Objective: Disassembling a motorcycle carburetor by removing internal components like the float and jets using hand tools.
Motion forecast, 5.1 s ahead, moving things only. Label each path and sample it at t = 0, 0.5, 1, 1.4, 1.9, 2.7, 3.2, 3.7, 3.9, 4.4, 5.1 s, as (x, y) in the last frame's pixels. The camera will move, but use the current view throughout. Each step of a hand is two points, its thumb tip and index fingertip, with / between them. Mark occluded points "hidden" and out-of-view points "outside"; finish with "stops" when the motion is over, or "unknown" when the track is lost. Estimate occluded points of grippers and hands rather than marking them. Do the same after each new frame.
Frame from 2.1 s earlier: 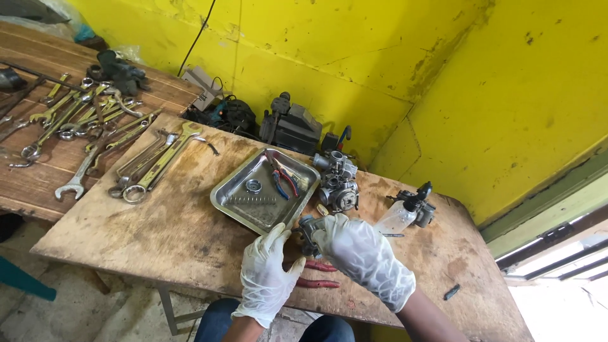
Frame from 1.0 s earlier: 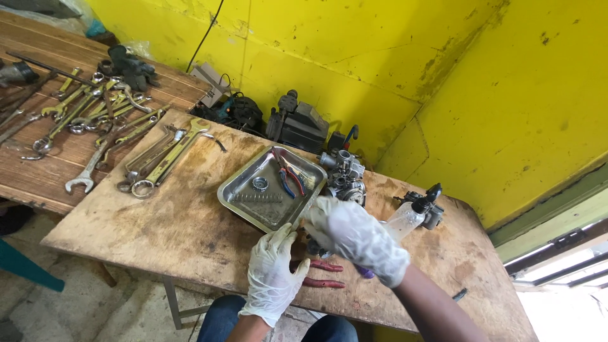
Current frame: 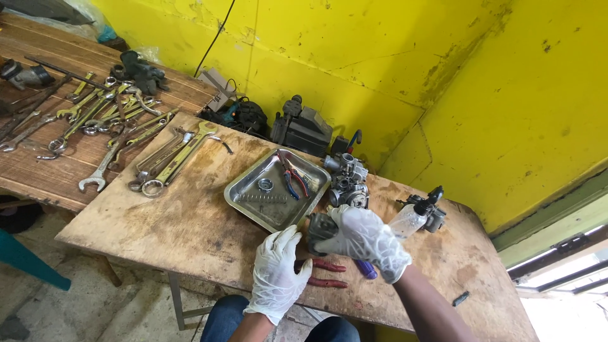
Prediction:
black-handled screwdriver: hidden (402, 212) (370, 222) (362, 221) (350, 222) (352, 208) (352, 210) (348, 210) (348, 209) (344, 208) (346, 212)
left hand: (309, 260)/(299, 233) (314, 262)/(295, 224) (316, 265)/(296, 224) (320, 261)/(294, 218) (357, 243)/(333, 201) (305, 248)/(292, 215) (300, 250)/(289, 215) (295, 254)/(286, 219) (295, 256)/(287, 221) (347, 239)/(339, 198) (338, 250)/(338, 209)
right hand: (323, 246)/(327, 228) (399, 188)/(395, 211) (382, 189)/(371, 216) (371, 190)/(357, 214) (361, 185)/(343, 206) (341, 193)/(351, 195) (343, 209)/(349, 193) (343, 210)/(348, 196) (348, 208)/(345, 192) (339, 214)/(346, 195) (351, 214)/(345, 197)

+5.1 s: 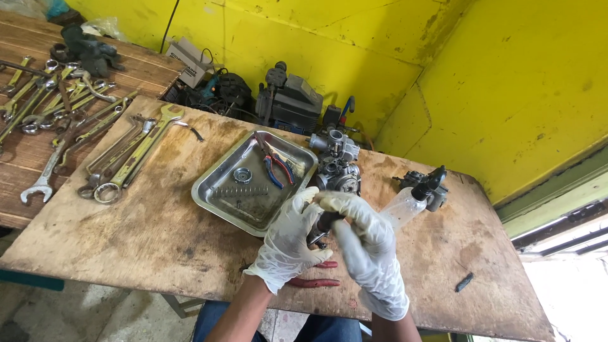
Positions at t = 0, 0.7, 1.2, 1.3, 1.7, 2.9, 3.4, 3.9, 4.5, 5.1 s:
black-handled screwdriver: (328, 220) (324, 221) (321, 222) (322, 222) (331, 216) (325, 221) (337, 213) (389, 240) (346, 224) (342, 216)
left hand: (328, 249)/(324, 204) (329, 250)/(320, 211) (332, 249)/(320, 215) (332, 249)/(320, 215) (332, 251)/(327, 200) (330, 246)/(322, 200) (328, 246)/(326, 200) (333, 232)/(322, 190) (341, 260)/(323, 194) (339, 257)/(323, 197)
right hand: (335, 222)/(326, 202) (323, 223)/(324, 202) (314, 230)/(320, 202) (321, 224)/(321, 201) (338, 214)/(334, 195) (324, 225)/(326, 200) (354, 215)/(340, 201) (352, 239)/(338, 232) (348, 219)/(349, 201) (330, 216)/(338, 195)

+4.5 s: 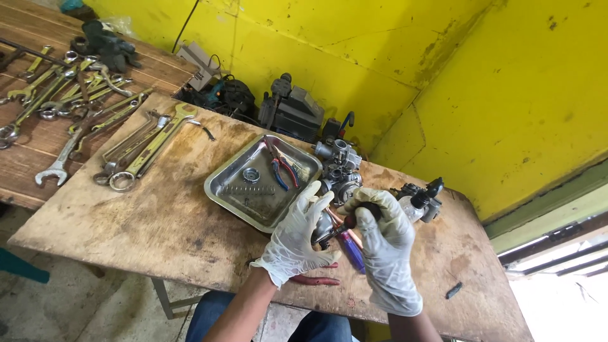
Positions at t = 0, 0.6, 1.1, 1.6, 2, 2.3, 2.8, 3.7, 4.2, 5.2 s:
small grey metal carburetor body: (323, 228) (322, 229) (317, 235) (324, 238) stops
black-handled screwdriver: (355, 218) (352, 211) (341, 213) (339, 220) (343, 219) (345, 224) (350, 230) (338, 227) (346, 231) (343, 234)
left hand: (344, 256)/(330, 193) (342, 253)/(331, 195) (336, 234)/(330, 208) (328, 224)/(331, 219) (337, 237)/(336, 216) (342, 237)/(339, 221) (345, 241)/(341, 233) (340, 243)/(340, 234) (340, 242)/(344, 229) (339, 244)/(340, 216)
right hand: (358, 213)/(359, 197) (341, 210)/(349, 191) (334, 214)/(344, 192) (336, 202)/(346, 183) (343, 205)/(351, 188) (348, 209)/(354, 196) (346, 219)/(354, 204) (333, 220)/(347, 201) (347, 217)/(349, 205) (343, 220)/(350, 216)

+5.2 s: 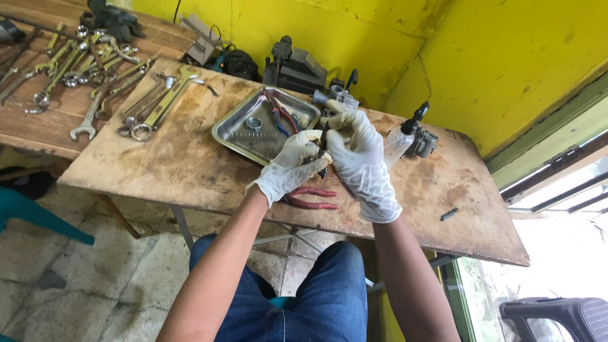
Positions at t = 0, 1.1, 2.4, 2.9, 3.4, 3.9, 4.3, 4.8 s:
left hand: (329, 163)/(330, 140) (330, 164)/(329, 162) (319, 170)/(329, 160) (315, 178)/(323, 159) (313, 178)/(330, 156) (309, 176)/(323, 140) (312, 173)/(323, 136) (315, 173)/(322, 142)
right hand: (324, 127)/(330, 123) (324, 128)/(328, 119) (321, 132)/(325, 116) (327, 130)/(328, 118) (334, 148)/(330, 144) (310, 166)/(321, 166) (313, 170)/(324, 165) (301, 156)/(302, 151)

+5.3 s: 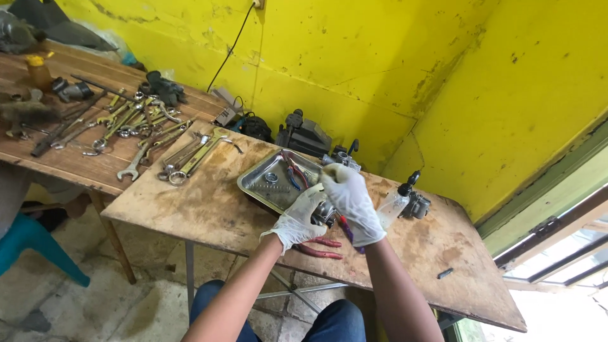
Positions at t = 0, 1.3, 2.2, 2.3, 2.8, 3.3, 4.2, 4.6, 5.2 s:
small grey metal carburetor body: (324, 214) (322, 208) (323, 206) (323, 206) (322, 207) (323, 207) (334, 212) (332, 204) hidden
left hand: (331, 226)/(333, 191) (324, 228)/(326, 182) (328, 222)/(319, 174) (326, 224)/(319, 174) (320, 228)/(319, 176) (332, 222)/(321, 179) (348, 218)/(346, 200) (349, 216)/(346, 200) (347, 216)/(342, 204)
right hand: (318, 181)/(316, 173) (363, 171)/(359, 164) (363, 173)/(360, 165) (363, 174)/(360, 166) (360, 173)/(358, 165) (353, 173)/(353, 168) (368, 174)/(356, 180) (356, 178)/(345, 184) (357, 164)/(349, 174)

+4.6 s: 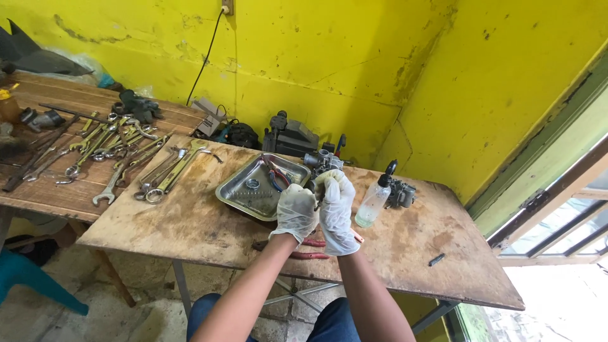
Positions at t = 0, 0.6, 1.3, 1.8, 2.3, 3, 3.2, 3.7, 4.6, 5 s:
black-handled screwdriver: (320, 191) hidden hidden (322, 187) (321, 188) (324, 182) (319, 180) (318, 182) (326, 180) (317, 181)
left hand: (333, 212)/(328, 196) (331, 212)/(324, 201) (326, 208)/(319, 202) (322, 202)/(315, 202) (324, 207)/(315, 205) (323, 216)/(310, 203) (321, 218)/(310, 202) (321, 220)/(311, 203) (330, 210)/(322, 194) (321, 219)/(315, 204)
right hand: (326, 173)/(316, 180) (328, 158)/(322, 170) (327, 173)/(321, 180) (320, 167)/(324, 161) (320, 173)/(321, 165) (311, 181)/(318, 167) (308, 178)/(309, 164) (315, 177)/(315, 168) (318, 174)/(320, 169) (324, 160)/(314, 177)

